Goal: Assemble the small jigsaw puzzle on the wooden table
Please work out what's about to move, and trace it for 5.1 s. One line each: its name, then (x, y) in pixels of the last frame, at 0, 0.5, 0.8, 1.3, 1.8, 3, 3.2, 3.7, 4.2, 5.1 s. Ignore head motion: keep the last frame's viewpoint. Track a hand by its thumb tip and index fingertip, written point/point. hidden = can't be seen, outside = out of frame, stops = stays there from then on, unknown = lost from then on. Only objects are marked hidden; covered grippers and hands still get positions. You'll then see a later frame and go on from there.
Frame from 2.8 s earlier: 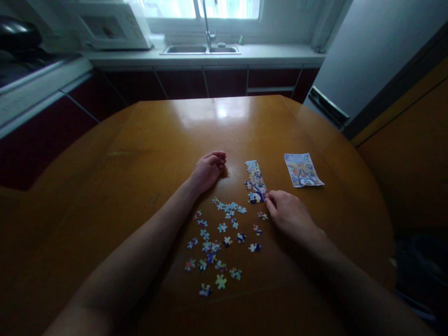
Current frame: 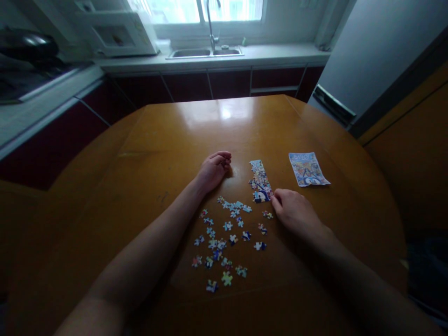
left hand: (227, 160)/(228, 157) (227, 162)/(228, 158) (224, 163)/(226, 159) (224, 165)/(225, 162) (224, 165)/(226, 162) (223, 182)/(225, 180) (218, 182)/(219, 182) (221, 185)/(222, 186) (222, 186)/(221, 191) (222, 187)/(221, 191)
right hand: (272, 197)/(275, 205) (276, 188)/(279, 199) (273, 187)/(275, 198) (271, 186)/(274, 198) (273, 186)/(267, 187) (274, 169)/(267, 171) (273, 171)/(266, 173) stops

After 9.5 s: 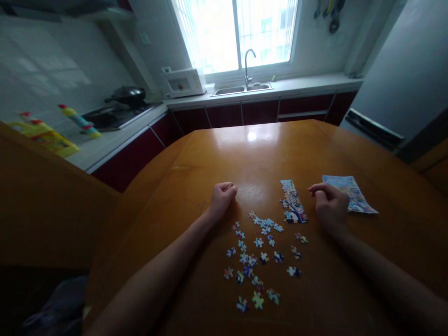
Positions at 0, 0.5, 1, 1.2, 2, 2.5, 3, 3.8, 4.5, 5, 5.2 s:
right hand: (318, 192)/(309, 191) (318, 195)/(311, 197) (313, 197)/(315, 205) (314, 197)/(314, 205) (314, 197)/(314, 206) (314, 197)/(314, 206) (314, 198)/(314, 206) (314, 198)/(314, 206) (314, 199)/(312, 206) (312, 198)/(309, 205) (313, 198)/(308, 204)

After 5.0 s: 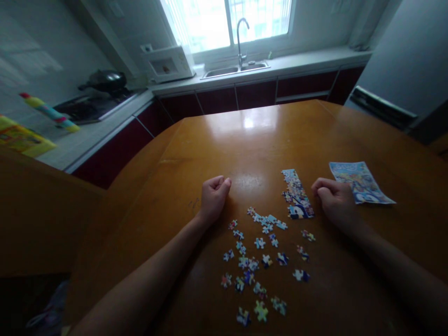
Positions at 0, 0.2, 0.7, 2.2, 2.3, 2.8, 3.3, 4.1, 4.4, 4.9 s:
small multicolored jigsaw piece: (238, 234) (238, 234) (238, 233) (293, 197) (290, 198) (287, 201) stops
right hand: (319, 190)/(316, 199) (320, 190)/(315, 197) (243, 235)/(244, 240) (294, 195)/(293, 196) (291, 197)/(290, 198) (289, 199)/(291, 203) (291, 199)/(289, 200) (307, 201)/(289, 203) (308, 201)/(291, 203) (301, 206)/(286, 207)

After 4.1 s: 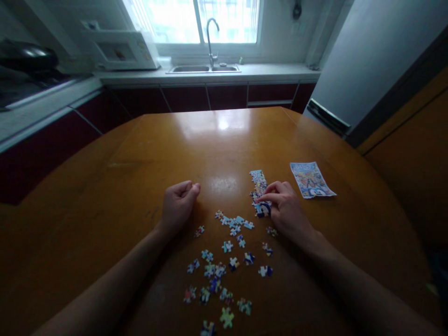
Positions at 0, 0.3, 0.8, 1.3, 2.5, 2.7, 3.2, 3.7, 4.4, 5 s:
right hand: (272, 201)/(256, 204) (272, 201)/(258, 204) (267, 206)/(253, 208) (266, 203)/(254, 205) (264, 202)/(255, 204) (265, 202)/(254, 203) (265, 204)/(252, 205) (268, 201)/(256, 203) (269, 201)/(258, 203) (272, 196)/(264, 181)

